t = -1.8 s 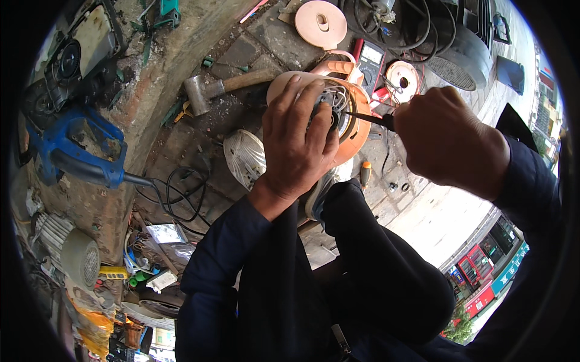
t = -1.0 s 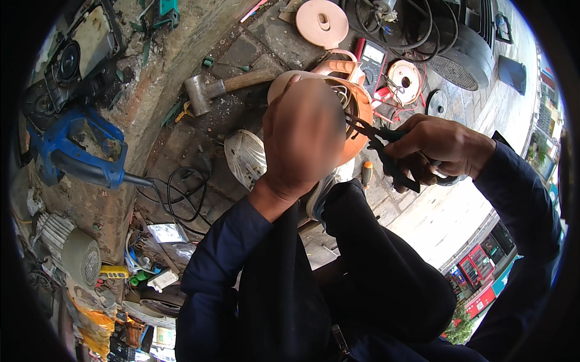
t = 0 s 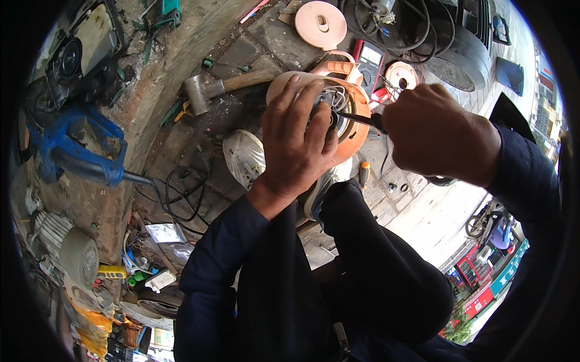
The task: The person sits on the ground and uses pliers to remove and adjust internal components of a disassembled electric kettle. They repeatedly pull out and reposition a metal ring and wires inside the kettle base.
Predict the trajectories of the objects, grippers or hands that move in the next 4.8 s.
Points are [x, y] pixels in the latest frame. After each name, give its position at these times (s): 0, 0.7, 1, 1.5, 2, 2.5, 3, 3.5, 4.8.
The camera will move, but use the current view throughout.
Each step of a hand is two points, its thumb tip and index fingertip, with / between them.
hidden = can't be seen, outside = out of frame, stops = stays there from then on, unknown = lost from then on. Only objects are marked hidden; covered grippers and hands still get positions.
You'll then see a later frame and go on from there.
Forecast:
green-handled needle-nose pliers: [375, 122] [374, 137] [373, 136] [373, 123] [380, 141] [372, 141] [371, 140] [371, 124] [373, 139]
right hand: [401, 137]/[409, 134] [383, 149]/[392, 169] [382, 142]/[386, 167] [409, 147]/[410, 138] [392, 154]/[400, 170] [382, 149]/[383, 175] [379, 152]/[385, 175] [406, 149]/[411, 144] [382, 154]/[391, 169]

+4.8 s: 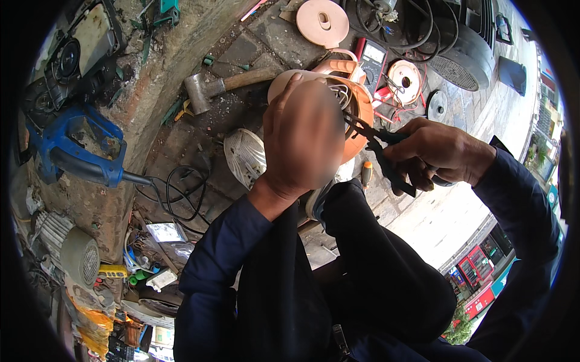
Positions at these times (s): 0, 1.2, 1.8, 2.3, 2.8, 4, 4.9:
pink electric kettle body: hidden [330, 112] [330, 112] [325, 119] [324, 118] [323, 102] [321, 97]
green-handled needle-nose pliers: [376, 139] [382, 125] [408, 119] [398, 170] [387, 171] [349, 141] [340, 130]
right hand: [385, 155]/[394, 169] [405, 143]/[411, 140] [438, 129]/[443, 125] [396, 180]/[405, 183] [387, 177]/[392, 178] [354, 151]/[334, 173] [348, 135]/[325, 147]

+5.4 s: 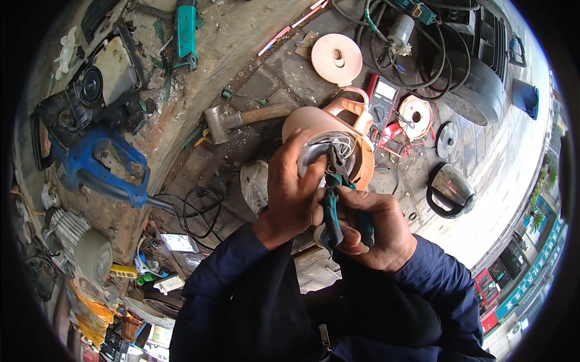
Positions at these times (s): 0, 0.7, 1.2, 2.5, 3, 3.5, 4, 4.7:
green-handled needle-nose pliers: [338, 180] [336, 177] [336, 173] [334, 169] [336, 168] [340, 174] [367, 161] [383, 174]
left hand: [326, 181]/[324, 157] [323, 169]/[313, 142] [317, 188]/[312, 149] [311, 175]/[294, 141] [311, 172]/[292, 143] [328, 174]/[328, 155] [341, 172]/[332, 155] [342, 171]/[332, 156]
right hand: [346, 184]/[323, 196] [340, 178]/[319, 186] [340, 171]/[315, 170] [344, 169]/[318, 166] [339, 171]/[317, 170] [341, 181]/[322, 189] [370, 182]/[373, 191] [392, 195]/[395, 192]

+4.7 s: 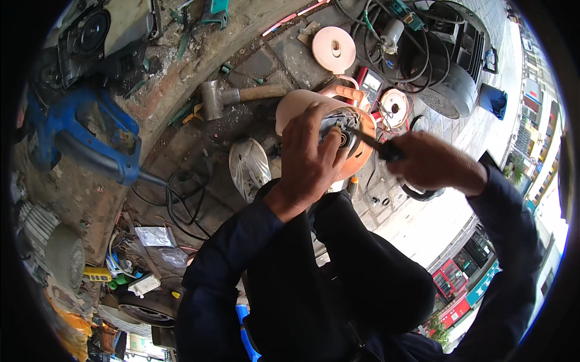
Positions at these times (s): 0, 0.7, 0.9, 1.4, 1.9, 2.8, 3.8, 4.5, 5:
green-handled needle-nose pliers: [382, 148] [353, 154] [352, 152] [352, 150] [363, 147] [370, 153] [358, 147] [373, 134] [383, 138]
right hand: [392, 166]/[393, 165] [360, 156]/[338, 167] [361, 156]/[338, 163] [361, 155]/[341, 160] [363, 151]/[358, 171] [377, 170]/[377, 180] [369, 145]/[355, 168] [385, 144]/[396, 156] [407, 154]/[409, 152]

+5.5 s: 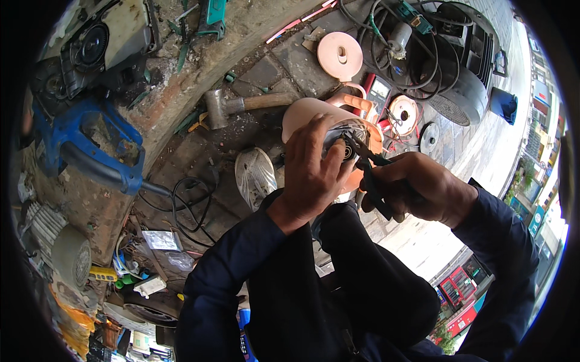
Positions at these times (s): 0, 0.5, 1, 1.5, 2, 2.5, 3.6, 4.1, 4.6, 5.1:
green-handled needle-nose pliers: [367, 159] [374, 156] [386, 145] [373, 159] [380, 142] [381, 155] [367, 159] [380, 146] [381, 160] [369, 160]
right hand: [376, 168]/[369, 189] [378, 168]/[384, 184] [412, 167]/[413, 164] [380, 166]/[380, 188] [400, 163]/[407, 163] [393, 169]/[399, 180] [376, 164]/[370, 188] [404, 169]/[408, 168] [386, 174]/[390, 191] [377, 168]/[374, 191]

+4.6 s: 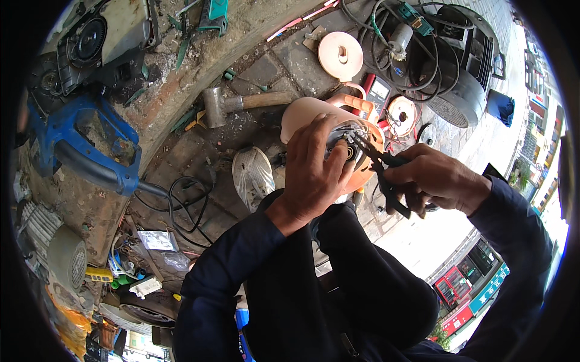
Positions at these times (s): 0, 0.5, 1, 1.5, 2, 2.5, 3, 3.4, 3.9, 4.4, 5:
green-handled needle-nose pliers: [382, 161] [370, 161] [374, 158] [378, 142] [380, 160] [381, 157] [390, 151] [383, 159] stops
right hand: [387, 175]/[391, 192] [378, 169]/[375, 193] [382, 168]/[382, 190] [406, 171]/[407, 162] [386, 172]/[392, 188] [391, 169]/[400, 179] [413, 168]/[417, 164] [393, 174]/[402, 187] [388, 171]/[396, 183] stops

